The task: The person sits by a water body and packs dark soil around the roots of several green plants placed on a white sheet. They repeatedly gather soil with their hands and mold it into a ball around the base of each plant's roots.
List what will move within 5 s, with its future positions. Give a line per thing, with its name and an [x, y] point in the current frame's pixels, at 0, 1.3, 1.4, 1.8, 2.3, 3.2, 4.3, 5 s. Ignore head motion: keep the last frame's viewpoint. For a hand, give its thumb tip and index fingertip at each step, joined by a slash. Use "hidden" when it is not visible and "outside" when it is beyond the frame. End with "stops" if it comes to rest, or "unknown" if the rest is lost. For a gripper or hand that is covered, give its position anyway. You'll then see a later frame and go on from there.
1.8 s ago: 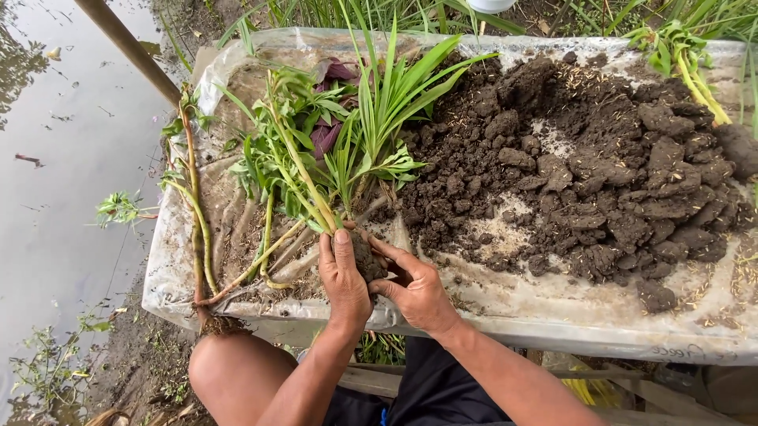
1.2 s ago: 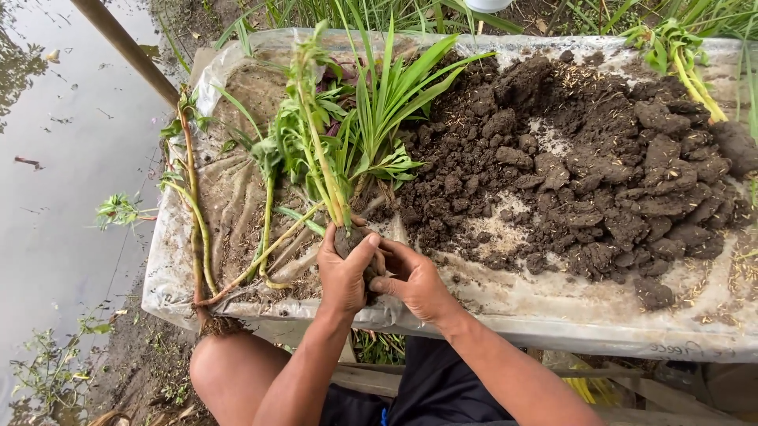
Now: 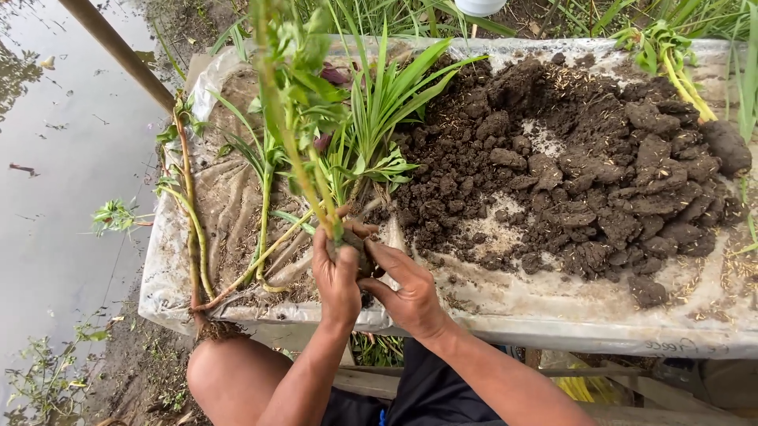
leafy green plant bunch with soil root ball: [320, 199] [302, 203] [300, 203] [305, 199] [302, 196] [303, 199] [302, 209] [302, 211]
left hand: [350, 245]/[349, 212] [349, 243]/[336, 232] [348, 242]/[336, 230] [350, 242]/[338, 233] [349, 244]/[338, 236] [349, 242]/[340, 234] [349, 244]/[339, 235] [347, 254]/[340, 240]
right hand: [355, 283]/[362, 242] [484, 259]/[488, 239] [488, 272]/[486, 251] [486, 260]/[483, 246] [536, 155]/[536, 146] [515, 143]/[528, 110] [361, 283]/[360, 272] [358, 292]/[352, 255]

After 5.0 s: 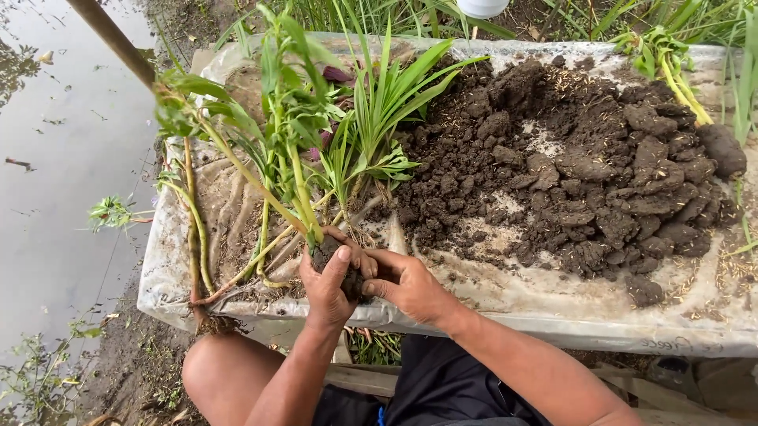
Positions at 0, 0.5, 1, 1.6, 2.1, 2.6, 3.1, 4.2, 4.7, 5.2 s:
leafy green plant bunch with soil root ball: [304, 206] [306, 198] [319, 203] [298, 203] [294, 201] [298, 208] [336, 206] [326, 199] [346, 197] [345, 195]
left hand: [348, 249]/[342, 235] [345, 240]/[343, 227] [343, 251]/[351, 236] [320, 247]/[334, 237] [326, 240]/[332, 234] [338, 241]/[338, 236] [357, 251]/[364, 242] [349, 245]/[349, 212] [349, 236]/[362, 224] [320, 229]/[360, 226]
right hand: [359, 287]/[353, 250] [364, 277]/[360, 240] [358, 274]/[354, 249] [358, 288]/[350, 259] [352, 288]/[351, 259] [363, 287]/[365, 264] [361, 302]/[362, 251] [368, 284]/[374, 238] [369, 291]/[375, 237] [362, 284]/[363, 226]

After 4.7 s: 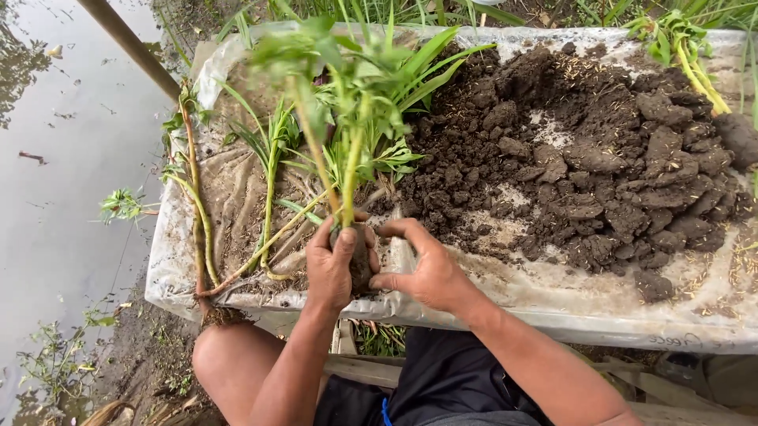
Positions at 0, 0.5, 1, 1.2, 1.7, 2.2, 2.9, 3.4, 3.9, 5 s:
leafy green plant bunch with soil root ball: [348, 189] [348, 187] [358, 188] [355, 188] [353, 191] [348, 192] [341, 185] [323, 187] stops
left hand: [351, 228]/[365, 217] [322, 222]/[364, 219] [341, 259]/[360, 205] [366, 250]/[357, 211] [347, 238]/[360, 206] [326, 243]/[364, 221] [345, 234]/[355, 215] [332, 227]/[343, 212] [326, 227]/[340, 211] [355, 231]/[339, 209]
right hand: [371, 284]/[378, 230] [365, 277]/[366, 219] [361, 278]/[367, 223] [361, 281]/[366, 235] [366, 287]/[370, 234] [371, 264]/[368, 239] [369, 279]/[371, 237] [526, 179]/[535, 170] [465, 206]/[462, 193] [364, 274]/[370, 227]

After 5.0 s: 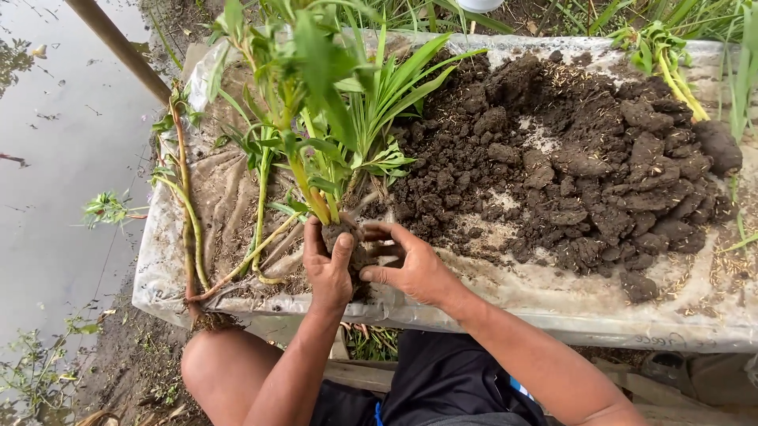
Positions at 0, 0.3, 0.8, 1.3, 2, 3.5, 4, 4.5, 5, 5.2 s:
leafy green plant bunch with soil root ball: [316, 192] [323, 175] [371, 108] [356, 120] [348, 118] [348, 135] [326, 136] [364, 134] [408, 113] [421, 99]
left hand: [348, 234]/[332, 212] [331, 213]/[346, 186] [375, 155]/[374, 130] [356, 164]/[377, 148] [397, 165]/[378, 142] [384, 184]/[375, 160] [366, 175]/[352, 164] [379, 172]/[391, 141] [397, 163]/[409, 137] [421, 147]/[426, 123]
right hand: [357, 276]/[363, 229] [359, 254]/[360, 218] [392, 196]/[395, 166] [385, 196]/[386, 174] [408, 204]/[401, 183] [381, 199]/[381, 163] [389, 202]/[385, 177] [408, 173]/[396, 156] [430, 132]/[406, 130] [447, 138]/[419, 124]

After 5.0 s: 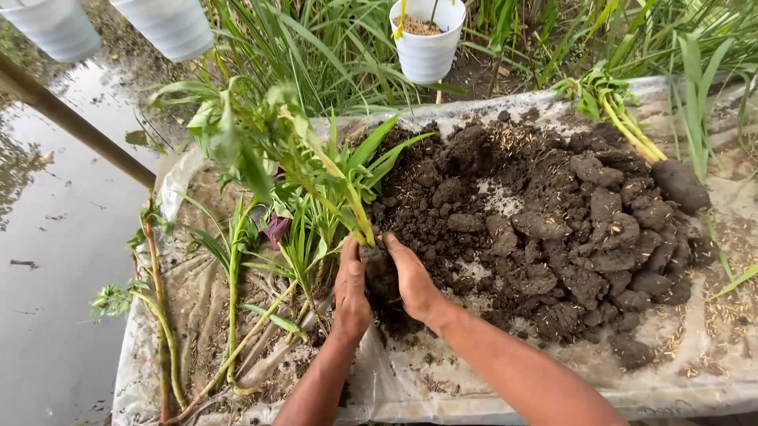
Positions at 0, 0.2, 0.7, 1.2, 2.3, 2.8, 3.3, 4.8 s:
leafy green plant bunch with soil root ball: [356, 211] [365, 198] [380, 212] [390, 218] [388, 217] [391, 218] [401, 207] [354, 203]
left hand: [352, 261]/[365, 227] [372, 243]/[379, 213] [383, 257]/[388, 215] [385, 259]/[405, 250] [385, 259]/[391, 235] [399, 252]/[404, 227] [380, 251]/[384, 226] [343, 225]/[377, 246]
right hand: [373, 234]/[358, 225] [392, 237]/[367, 221] [398, 232]/[374, 240] [401, 238]/[381, 275] [416, 238]/[404, 252] [414, 224]/[372, 234] [431, 215]/[389, 239] [369, 286]/[375, 228]

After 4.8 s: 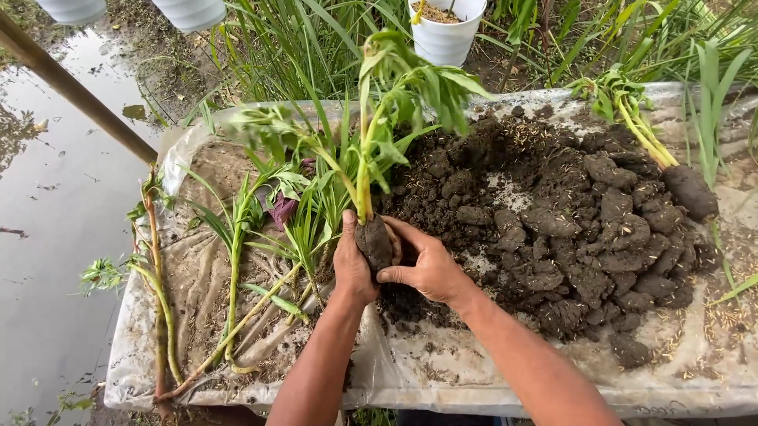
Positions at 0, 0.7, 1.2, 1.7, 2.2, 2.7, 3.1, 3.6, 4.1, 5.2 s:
leafy green plant bunch with soil root ball: [364, 189] [365, 185] [364, 185] [350, 184] [346, 181] [354, 189] [343, 192] [316, 194] [342, 190] [393, 200]
left hand: [352, 211]/[384, 235] [369, 221]/[393, 240] [356, 216]/[381, 222] [331, 211]/[374, 227] [320, 215]/[369, 193] [354, 228]/[379, 216] [360, 236]/[368, 210] [332, 225]/[350, 202] [352, 227]/[372, 208] [389, 226]/[397, 196]
right hand: [375, 274]/[383, 217] [370, 284]/[377, 218] [368, 289]/[377, 216] [373, 286]/[376, 222] [379, 269]/[379, 213] [365, 292]/[371, 213] [365, 285]/[375, 220] [372, 264]/[375, 227] [375, 259]/[372, 226] [389, 245]/[397, 211]

